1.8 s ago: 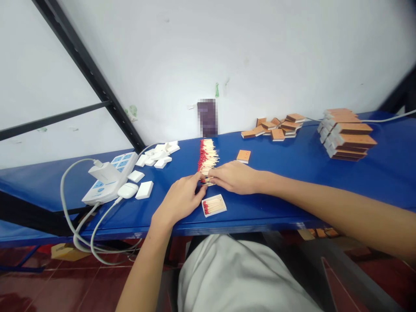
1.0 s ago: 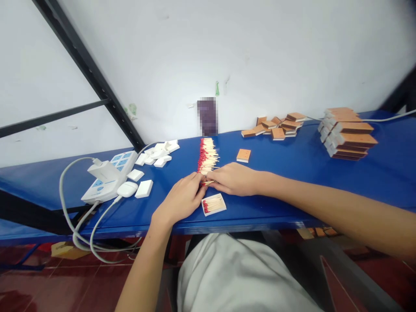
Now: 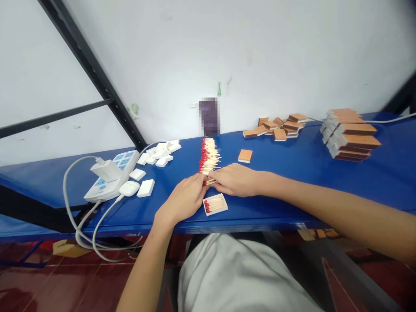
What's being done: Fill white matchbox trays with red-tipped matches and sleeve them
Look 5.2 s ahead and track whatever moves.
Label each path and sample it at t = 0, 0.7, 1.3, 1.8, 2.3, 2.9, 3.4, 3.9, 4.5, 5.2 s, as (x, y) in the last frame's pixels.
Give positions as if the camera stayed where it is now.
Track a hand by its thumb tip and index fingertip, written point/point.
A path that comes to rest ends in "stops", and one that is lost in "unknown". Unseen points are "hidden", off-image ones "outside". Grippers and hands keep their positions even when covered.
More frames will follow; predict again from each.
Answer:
bunch of red-tipped matches: (211, 181) (215, 200) (212, 204) (213, 204) (213, 205) (214, 204) (215, 204) hidden hidden hidden
left hand: (209, 184)/(208, 189) (212, 202)/(208, 211) (214, 220)/(207, 201) (211, 212)/(212, 201) (210, 212)/(214, 204) (209, 212)/(213, 207) (209, 212)/(216, 207) (208, 212)/(208, 211) (208, 209)/(206, 205) (210, 207)/(207, 183)
right hand: (213, 185)/(216, 184) (221, 205)/(224, 206) (221, 202)/(223, 203) (221, 201)/(224, 202) (220, 201)/(224, 203) (222, 203)/(223, 199) (220, 204)/(223, 199) (218, 176)/(218, 177) (212, 179)/(213, 180) (215, 179)/(208, 176)

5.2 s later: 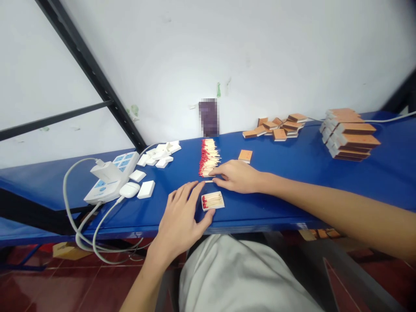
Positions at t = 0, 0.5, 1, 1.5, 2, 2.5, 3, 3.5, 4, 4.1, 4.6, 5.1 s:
right hand: (215, 180)/(208, 177) (215, 180)/(213, 184) (214, 178)/(212, 182) (213, 180)/(207, 178) (213, 180)/(206, 179) (213, 180)/(207, 178) (213, 179)/(210, 180) (213, 178)/(210, 180) (211, 177)/(209, 179) (211, 177)/(209, 179) (213, 177)/(208, 180) (213, 179)/(210, 182)

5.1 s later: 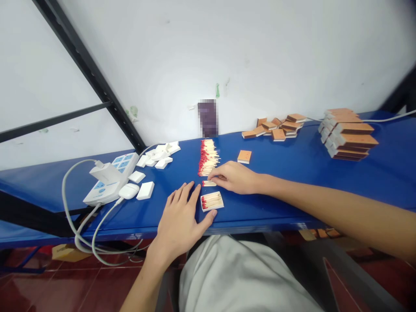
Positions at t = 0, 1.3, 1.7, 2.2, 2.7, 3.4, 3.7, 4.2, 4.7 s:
bunch of red-tipped matches: (209, 183) (211, 184) (212, 184) (211, 186) (212, 187) (213, 188) (213, 186) (209, 200) (210, 202)
left hand: (212, 209)/(201, 186) (211, 209)/(205, 187) (210, 209)/(205, 191) (211, 212)/(207, 202) stops
right hand: (213, 180)/(209, 183) (215, 184)/(216, 187) (215, 186)/(214, 184) (217, 185)/(214, 189) (218, 187)/(217, 187) (219, 191)/(221, 190) (219, 189)/(223, 190) (218, 200)/(219, 200) (216, 198)/(216, 198)

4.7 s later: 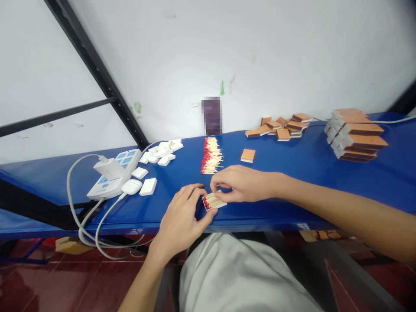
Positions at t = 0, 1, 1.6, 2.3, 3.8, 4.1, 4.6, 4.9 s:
orange matchbox sleeve: (248, 155) (248, 155) (238, 177) (228, 193) (212, 199) (281, 166) (371, 135) (373, 136)
white matchbox tray: (148, 186) (148, 186) (148, 186) (148, 186) (148, 186) (148, 186) (154, 184) (188, 201)
left hand: (214, 209)/(209, 198) (211, 205)/(207, 196) (211, 205)/(208, 195) (212, 206)/(208, 199) (210, 214)/(208, 188) (164, 192)/(160, 182) (160, 193)/(157, 184) (183, 199)/(184, 197)
right hand: (219, 196)/(219, 196) (220, 179)/(220, 178) (245, 185)/(241, 177) (232, 205)/(231, 192) (214, 211)/(210, 196) (283, 175)/(278, 162) (367, 144)/(369, 130) (364, 144)/(371, 135)

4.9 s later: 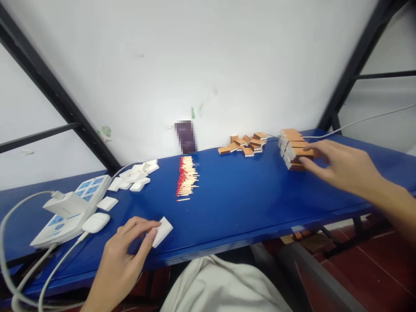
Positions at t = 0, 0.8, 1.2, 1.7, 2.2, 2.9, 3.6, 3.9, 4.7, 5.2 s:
white matchbox tray: (162, 231) (160, 235) (172, 231) (193, 224) stops
orange matchbox sleeve: (224, 150) (222, 163) (225, 167) (230, 174) stops
left hand: (155, 231)/(158, 228) (142, 239)/(136, 261) (169, 235)/(179, 226) (178, 226)/(187, 219) (168, 224)/(177, 221) (173, 201)/(176, 196) (175, 203)/(176, 204) (173, 201)/(178, 197) (172, 199)/(176, 200) (177, 196)/(178, 197)
right hand: (300, 160)/(303, 152) (224, 169)/(221, 166) (209, 197)/(207, 189) (194, 202)/(187, 203) (194, 203)/(185, 199) (195, 202)/(186, 200) (194, 203)/(186, 203) (194, 203)/(187, 203) (192, 200)/(192, 204) (195, 201)/(194, 204)

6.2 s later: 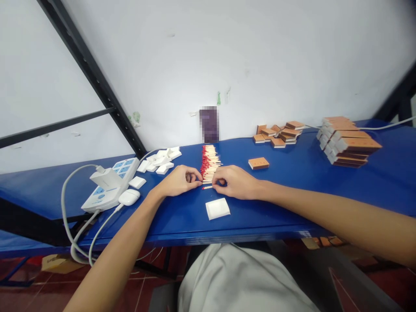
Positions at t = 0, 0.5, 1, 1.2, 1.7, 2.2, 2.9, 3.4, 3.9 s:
right hand: (218, 187)/(217, 189) (216, 186)/(214, 187) (216, 186)/(212, 186) (217, 188)/(213, 189) (216, 187)/(213, 188) (216, 188)/(210, 189) (215, 188)/(208, 188) stops

